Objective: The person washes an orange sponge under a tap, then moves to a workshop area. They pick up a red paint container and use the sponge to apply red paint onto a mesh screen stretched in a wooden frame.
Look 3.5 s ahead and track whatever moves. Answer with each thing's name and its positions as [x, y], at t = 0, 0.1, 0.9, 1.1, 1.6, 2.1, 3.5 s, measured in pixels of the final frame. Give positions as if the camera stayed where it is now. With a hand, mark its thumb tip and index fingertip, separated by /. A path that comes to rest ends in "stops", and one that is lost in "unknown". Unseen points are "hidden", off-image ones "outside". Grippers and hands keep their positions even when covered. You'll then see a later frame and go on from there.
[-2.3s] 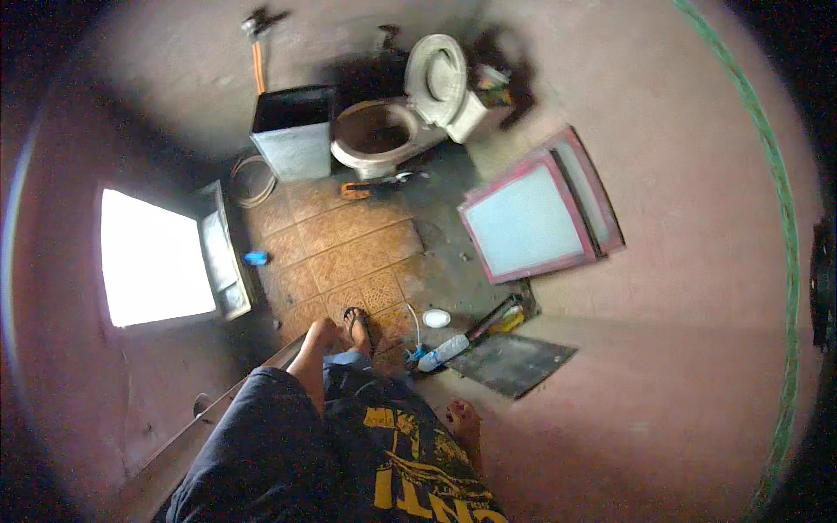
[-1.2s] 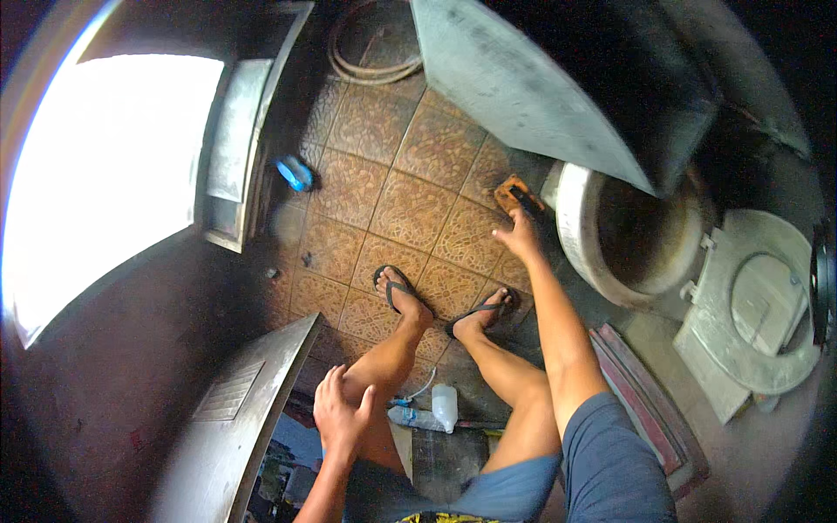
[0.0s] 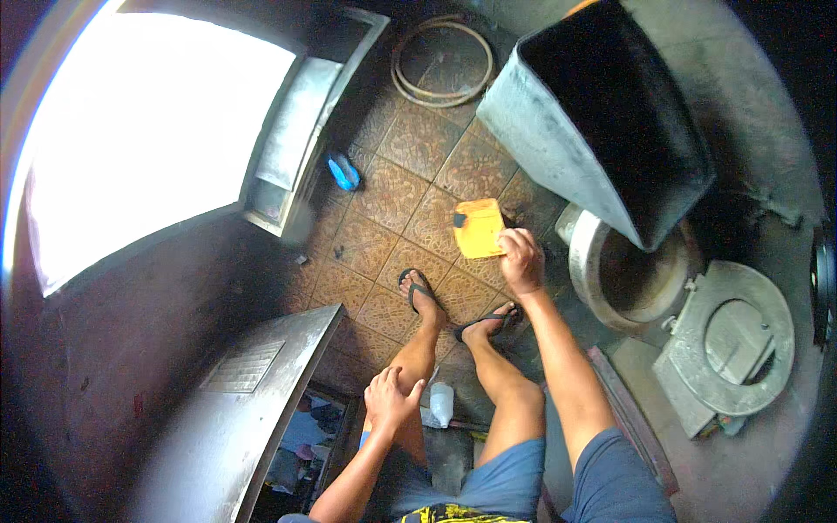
orange flat sponge (scraper pad): [480, 228] [474, 231] [425, 8] outside outside [639, 1] [635, 13]
gray rectangular plastic bin: [599, 124] [599, 124] [599, 124] [593, 134] [549, 181] [559, 170] [680, 103]
left hand: [420, 382]/[397, 367] [424, 374]/[404, 357] [426, 38]/[420, 41] [451, 12]/[450, 16] outside [631, 13]/[621, 18] outside/[646, 11]
right hand: [504, 245]/[503, 241] [494, 251]/[497, 249] [548, 188]/[570, 164] [552, 188]/[557, 193] [531, 243]/[528, 240] [571, 246]/[574, 218] [591, 23]/[590, 38]

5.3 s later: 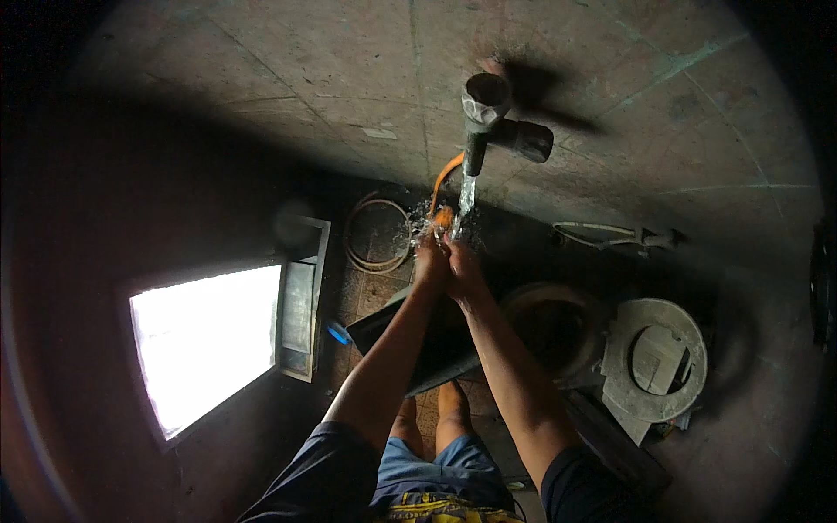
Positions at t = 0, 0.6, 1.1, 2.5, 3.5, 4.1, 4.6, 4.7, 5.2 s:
orange flat sponge (scraper pad): [443, 225] [457, 236] [475, 242] [460, 249] [446, 259] [445, 260] [438, 256] [439, 254] [424, 243]
left hand: [440, 238]/[444, 238] [452, 256]/[449, 250] [473, 249]/[462, 242] [438, 231]/[462, 223] [466, 272]/[452, 264] [457, 271]/[451, 266] [448, 261]/[441, 256] [452, 258]/[444, 254] [452, 248]/[446, 242]
right hand: [446, 242]/[435, 238] [454, 242]/[470, 233] [474, 245]/[482, 238] [443, 243]/[446, 220] [451, 232]/[453, 237] [448, 229]/[450, 237] [450, 243]/[454, 238] [452, 244]/[454, 237] [458, 235]/[459, 235]

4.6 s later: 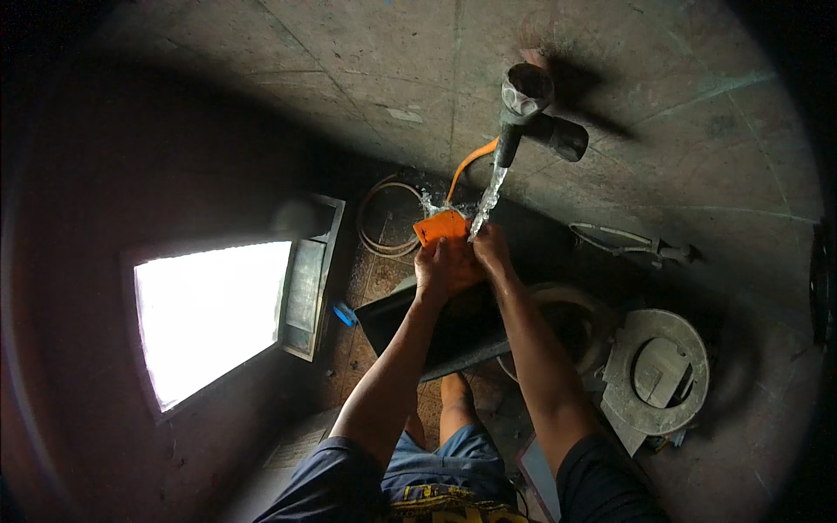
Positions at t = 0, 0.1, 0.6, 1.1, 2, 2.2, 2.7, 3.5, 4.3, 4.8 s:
orange flat sponge (scraper pad): [449, 245] [450, 242] [435, 229] [469, 219] [438, 221] [461, 232] [480, 258] [444, 215] [299, 397] [313, 480]
metal tap knob: [527, 88] [527, 88] [527, 88] [527, 88] [527, 88] [527, 88] [527, 88] [528, 92] [569, 123] [569, 123]
left hand: [459, 250]/[452, 244] [463, 247]/[455, 243] [464, 237]/[458, 230] [468, 228]/[474, 221] [446, 223]/[461, 222] [478, 250]/[485, 242] [483, 281]/[484, 274] [453, 221]/[459, 213] [299, 410]/[307, 394] [317, 491]/[322, 475]
right hand: [462, 232]/[466, 227] [464, 233]/[467, 226] [471, 224]/[472, 225] [479, 229]/[467, 224] [449, 245]/[457, 226] [477, 234]/[481, 220] [462, 220]/[466, 216] [542, 149]/[548, 98] [487, 337]/[506, 292] [322, 481]/[325, 475]

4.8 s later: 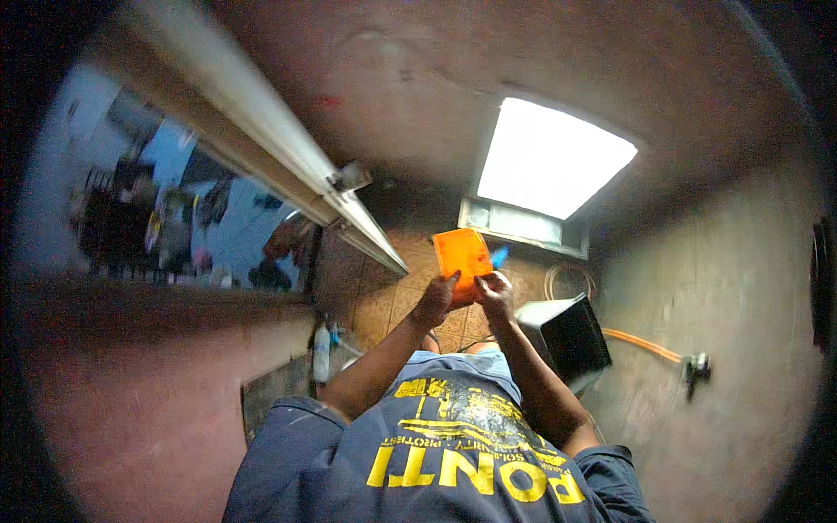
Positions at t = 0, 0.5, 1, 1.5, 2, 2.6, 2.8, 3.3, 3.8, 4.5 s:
orange flat sponge (scraper pad): [463, 264] [534, 248] [541, 256] hidden hidden hidden [231, 127] [172, 145] [162, 139] [151, 124]
left hand: [453, 270]/[462, 271] [301, 394]/[304, 399] [344, 436]/[348, 440] [257, 242]/[254, 239] [231, 276]/[231, 283] [193, 236]/[194, 242] [164, 196]/[169, 200] [148, 155]/[157, 145] [138, 192]/[142, 194] [93, 203]/[92, 208]
right hand: [477, 276]/[479, 278] [538, 237]/[539, 241] [570, 254]/[569, 261] [467, 256]/[469, 263] [323, 183]/[327, 186] [262, 144]/[264, 145] [229, 111]/[232, 110] [178, 133]/[180, 135] [165, 130]/[168, 129] [153, 117]/[156, 116]

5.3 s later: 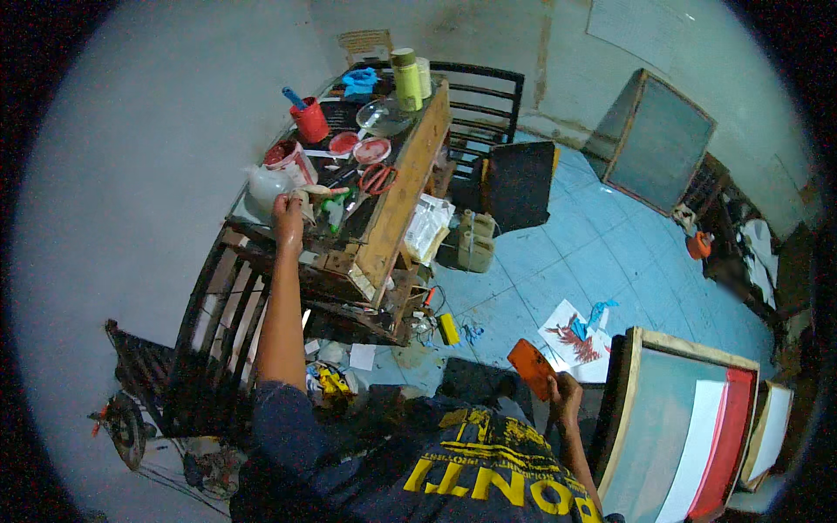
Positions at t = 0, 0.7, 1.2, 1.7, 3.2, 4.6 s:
orange flat sponge (scraper pad): [534, 369] [470, 280] [484, 316] [495, 332] [524, 353] [577, 321]
stained beige rag: [314, 199] [332, 211] [475, 294] [492, 306] [489, 316] [502, 308]
left hand: [290, 197]/[291, 199] [326, 207]/[325, 199] [485, 301]/[479, 293] [485, 314]/[479, 311] [447, 296]/[471, 292] [478, 295]/[509, 290]
right hand: [549, 375]/[553, 383] [485, 280]/[477, 267] [490, 296]/[487, 293] [507, 313]/[505, 308] [545, 341]/[542, 354] [585, 341]/[597, 332]

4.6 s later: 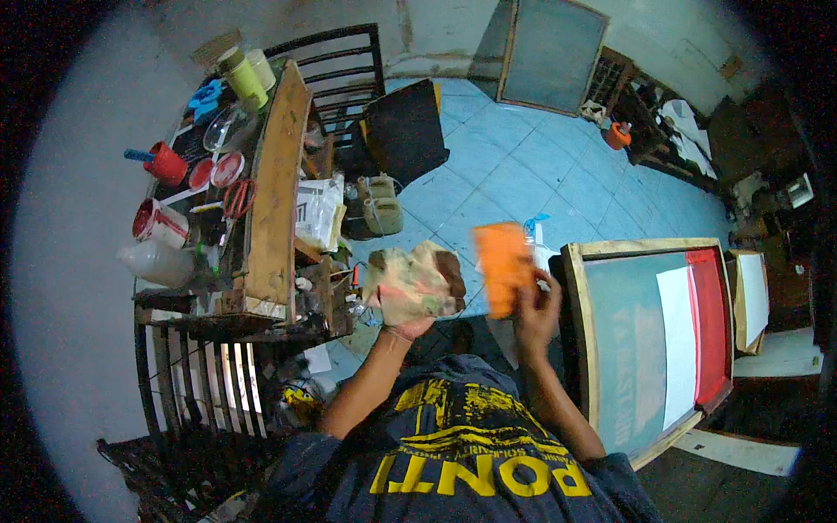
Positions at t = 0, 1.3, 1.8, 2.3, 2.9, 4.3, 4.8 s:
orange flat sponge (scraper pad): [504, 268] [430, 278] [381, 261] [436, 275] [437, 285] [388, 308] [378, 301]
stained beige rag: [415, 282] [445, 310] [459, 313] [387, 283] [384, 289] [393, 254] [434, 229]
left hand: [385, 278]/[416, 261] [427, 284]/[419, 292] [355, 270]/[358, 259] [387, 299]/[392, 278] [394, 309]/[393, 279] [345, 290]/[390, 268] [332, 291]/[385, 262]
right hand: [519, 288]/[531, 274] [471, 275]/[451, 283] [475, 314]/[473, 293] [397, 288]/[393, 267] [381, 289]/[379, 272] [384, 274]/[388, 257] [422, 240]/[425, 229]

